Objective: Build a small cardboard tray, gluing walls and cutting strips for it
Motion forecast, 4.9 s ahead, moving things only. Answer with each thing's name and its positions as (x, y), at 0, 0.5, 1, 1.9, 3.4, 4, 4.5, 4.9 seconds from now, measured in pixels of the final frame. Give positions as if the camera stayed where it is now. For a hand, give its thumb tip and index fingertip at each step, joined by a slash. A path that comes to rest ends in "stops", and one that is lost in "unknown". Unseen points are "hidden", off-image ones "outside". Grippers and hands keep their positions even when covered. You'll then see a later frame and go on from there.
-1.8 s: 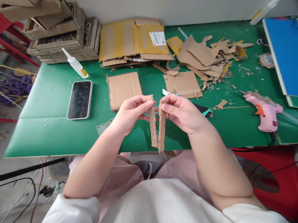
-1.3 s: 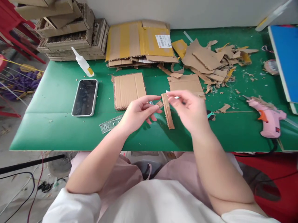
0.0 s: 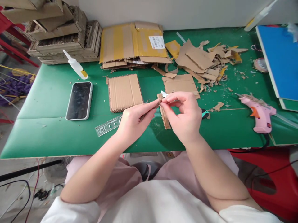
ridged corrugated cardboard strip: (150, 110) (150, 109) (151, 109) (152, 109) (144, 118) (144, 115) (137, 89) (127, 102)
left hand: (154, 111)/(160, 102) (154, 109)/(160, 101) (154, 109)/(161, 100) (157, 111)/(163, 102) (153, 103)/(155, 99) (150, 102)/(152, 94) (147, 100)/(143, 97) (148, 99)/(137, 101)
right hand: (162, 105)/(166, 102) (164, 102)/(165, 100) (161, 104)/(157, 101) (163, 103)/(160, 105) (164, 102)/(159, 97) (165, 100)/(161, 101) (145, 116)/(145, 111) (158, 105)/(154, 102)

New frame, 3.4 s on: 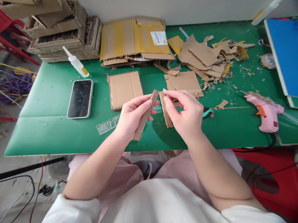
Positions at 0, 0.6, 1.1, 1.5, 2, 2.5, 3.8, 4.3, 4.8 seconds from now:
ridged corrugated cardboard strip: (146, 116) (146, 113) (138, 86) (129, 99) (139, 119) (134, 113) (127, 103) (124, 98) (126, 94)
left hand: (155, 100)/(157, 96) (152, 99)/(154, 91) (149, 98)/(144, 94) (151, 96)/(139, 98) (160, 107)/(150, 109) (154, 103)/(155, 96) (157, 105)/(154, 100) (149, 98)/(146, 94) (155, 106)/(148, 89)
right hand: (167, 99)/(161, 95) (168, 97)/(163, 99) (147, 115)/(147, 109) (161, 103)/(156, 100) (165, 101)/(156, 100) (167, 101)/(167, 100) (163, 107)/(158, 105) (162, 109)/(155, 109) (160, 105)/(156, 104)

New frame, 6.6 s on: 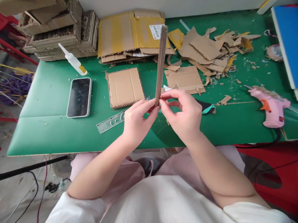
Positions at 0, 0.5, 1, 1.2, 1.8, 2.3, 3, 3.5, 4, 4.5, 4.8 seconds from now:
ridged corrugated cardboard strip: (161, 66) (161, 72) (154, 71) (156, 73) (157, 76) (152, 75) (157, 77) (168, 74) (169, 77) (152, 72) (146, 73)
left hand: (157, 108)/(164, 105) (158, 109)/(164, 106) (157, 109)/(157, 99) (154, 109)/(160, 100) (155, 109)/(161, 103) (164, 110)/(165, 105) (166, 110)/(165, 105) (159, 109)/(164, 107) (159, 109)/(164, 107) (161, 109)/(162, 107) (159, 105)/(158, 106)
right hand: (162, 101)/(159, 97) (165, 101)/(163, 94) (162, 102)/(161, 98) (161, 104)/(160, 99) (165, 104)/(163, 99) (165, 102)/(166, 98) (171, 97)/(171, 91) (165, 102)/(171, 93) (164, 102)/(172, 93) (162, 105)/(168, 98) (163, 105)/(169, 97)

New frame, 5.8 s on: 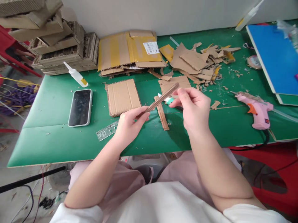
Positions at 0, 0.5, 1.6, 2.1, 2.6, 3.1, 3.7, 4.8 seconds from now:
ridged corrugated cardboard strip: (159, 100) (145, 106) (126, 89) (119, 122) (126, 132) (131, 97) (125, 89) (115, 118)
small square cardboard tray: (123, 97) (123, 97) (73, 90) (31, 120) outside (58, 158) (107, 141) (81, 164)
clear plastic stencil ruler: (109, 131) (109, 131) (109, 131) (123, 125) (131, 137) (136, 111) (126, 105) (82, 132)
left hand: (149, 114)/(152, 112) (131, 109)/(139, 103) (63, 101)/(24, 87) (12, 123)/outside outside (107, 161)/(117, 155) (137, 157)/(141, 143) (86, 121)/(87, 109)
right hand: (177, 90)/(174, 93) (152, 104)/(159, 101) (131, 103)/(138, 100) (128, 126)/(126, 122) (134, 132)/(139, 133) (137, 105)/(142, 104) (133, 95)/(134, 94) (124, 119)/(124, 120)

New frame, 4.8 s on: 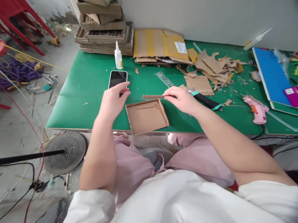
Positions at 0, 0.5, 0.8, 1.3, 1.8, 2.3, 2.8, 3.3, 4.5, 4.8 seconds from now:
ridged corrugated cardboard strip: (154, 97) (140, 103) (141, 103) (142, 103) (142, 102) (149, 102) (152, 94) (154, 95) (188, 102) (178, 92)
small square cardboard tray: (147, 116) (147, 116) (147, 116) (147, 116) (147, 116) (147, 116) (147, 116) (147, 116) (148, 100) (148, 100)
left hand: (130, 94)/(131, 84) (122, 106)/(124, 102) (128, 106)/(131, 105) (128, 107)/(130, 109) (129, 107)/(131, 103) (132, 97)/(135, 93) (141, 104)/(144, 103) (143, 104)/(146, 104) (136, 109)/(139, 102) (134, 111)/(139, 108)
right hand: (164, 97)/(161, 99) (148, 102)/(148, 104) (147, 104)/(148, 103) (151, 100)/(150, 104) (152, 99)/(152, 102) (156, 97)/(157, 94) (152, 98)/(151, 93) (156, 93)/(157, 85) (187, 105)/(189, 105) (177, 98)/(178, 96)

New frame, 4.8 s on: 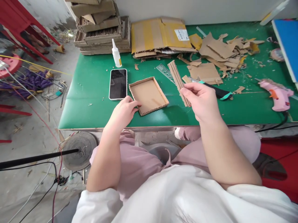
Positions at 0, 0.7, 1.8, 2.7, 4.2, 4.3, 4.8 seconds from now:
ridged corrugated cardboard strip: (179, 84) (154, 89) (154, 93) (156, 93) (140, 81) (140, 85) (150, 97)
small square cardboard tray: (149, 95) (160, 108) stops
left hand: (136, 107)/(141, 104) (152, 101)/(155, 97) (139, 96)/(143, 95) (153, 105)/(149, 91) (145, 90)/(144, 91) (147, 93)/(145, 94) (129, 95)/(132, 93)
right hand: (178, 90)/(180, 88) (163, 90)/(164, 92) (165, 91)/(164, 92) (170, 93)/(161, 91) (156, 95)/(152, 86) (153, 97)/(148, 93) (159, 96)/(157, 97)

